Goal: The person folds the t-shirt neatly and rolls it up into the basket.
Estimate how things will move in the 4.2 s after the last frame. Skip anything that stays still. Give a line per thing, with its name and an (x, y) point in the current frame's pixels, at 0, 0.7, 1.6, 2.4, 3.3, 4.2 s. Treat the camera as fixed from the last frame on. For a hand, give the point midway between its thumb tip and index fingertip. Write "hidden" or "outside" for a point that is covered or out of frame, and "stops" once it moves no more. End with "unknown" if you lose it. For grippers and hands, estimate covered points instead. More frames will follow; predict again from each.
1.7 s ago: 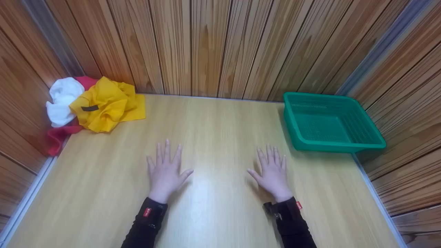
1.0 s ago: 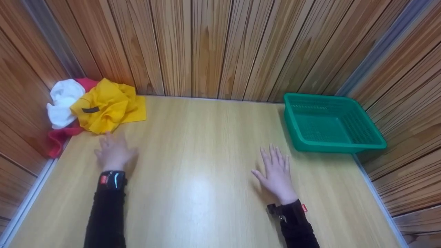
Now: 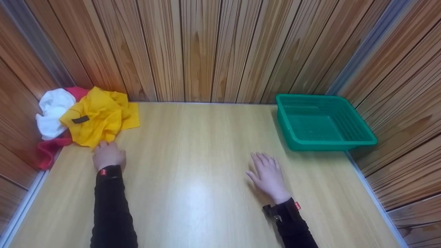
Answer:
yellow t-shirt: (101, 117) (109, 123) (143, 130) (192, 147) (197, 139) (198, 139)
left hand: (123, 149) (131, 157) (173, 141) (192, 142) (186, 117) (186, 118)
right hand: (253, 163) (238, 158) (239, 155) (240, 149) (231, 142) (219, 142)

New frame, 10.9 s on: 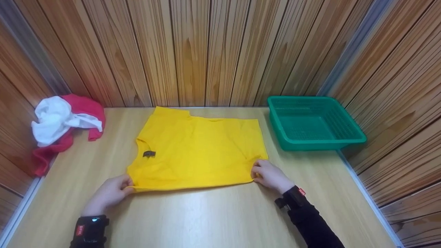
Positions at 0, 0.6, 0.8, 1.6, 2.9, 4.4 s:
yellow t-shirt: (200, 152) (199, 153) (199, 153) (200, 144) (199, 141) (200, 145)
left hand: (136, 190) (139, 193) (140, 192) (145, 177) (140, 155) (143, 176)
right hand: (257, 179) (257, 179) (257, 178) (256, 166) (255, 144) (272, 172)

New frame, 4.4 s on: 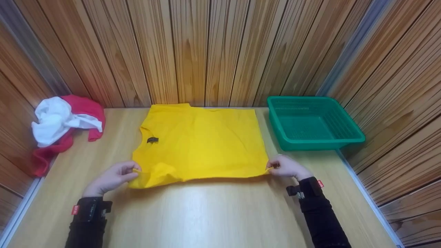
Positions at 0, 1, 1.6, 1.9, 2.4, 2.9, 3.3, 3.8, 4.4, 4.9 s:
left hand: (143, 176) (146, 187) (153, 195) (155, 194) (155, 194) (155, 191) (157, 182) (160, 170) (153, 173) (144, 187)
right hand: (272, 172) (271, 185) (270, 185) (270, 185) (270, 185) (270, 182) (268, 171) (265, 160) stops

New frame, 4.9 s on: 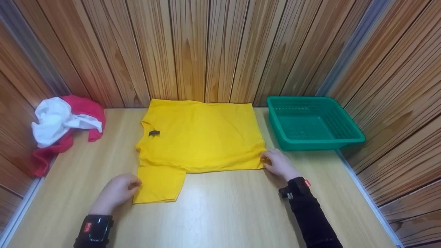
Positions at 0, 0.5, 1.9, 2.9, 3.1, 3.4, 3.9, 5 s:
yellow t-shirt: (197, 139) (197, 139) (198, 139) (198, 141) (199, 141) (199, 146) (198, 154) (199, 159)
right hand: (265, 163) (267, 167) (267, 165) (267, 168) (268, 169) (270, 175) (274, 185) (277, 183)

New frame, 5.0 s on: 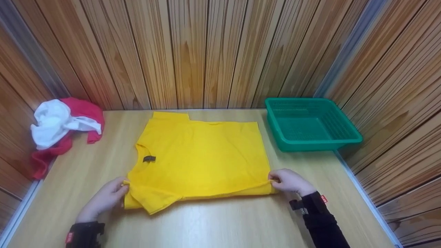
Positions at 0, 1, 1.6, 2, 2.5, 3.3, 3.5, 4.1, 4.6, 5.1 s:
yellow t-shirt: (198, 161) (199, 159) (200, 157) (200, 155) (201, 154) (202, 152) stops
left hand: (135, 187) (133, 174) (136, 164) (137, 159) (138, 155) (143, 150) (145, 150) stops
right hand: (275, 184) (271, 172) (271, 165) (270, 161) (270, 158) (270, 156) stops

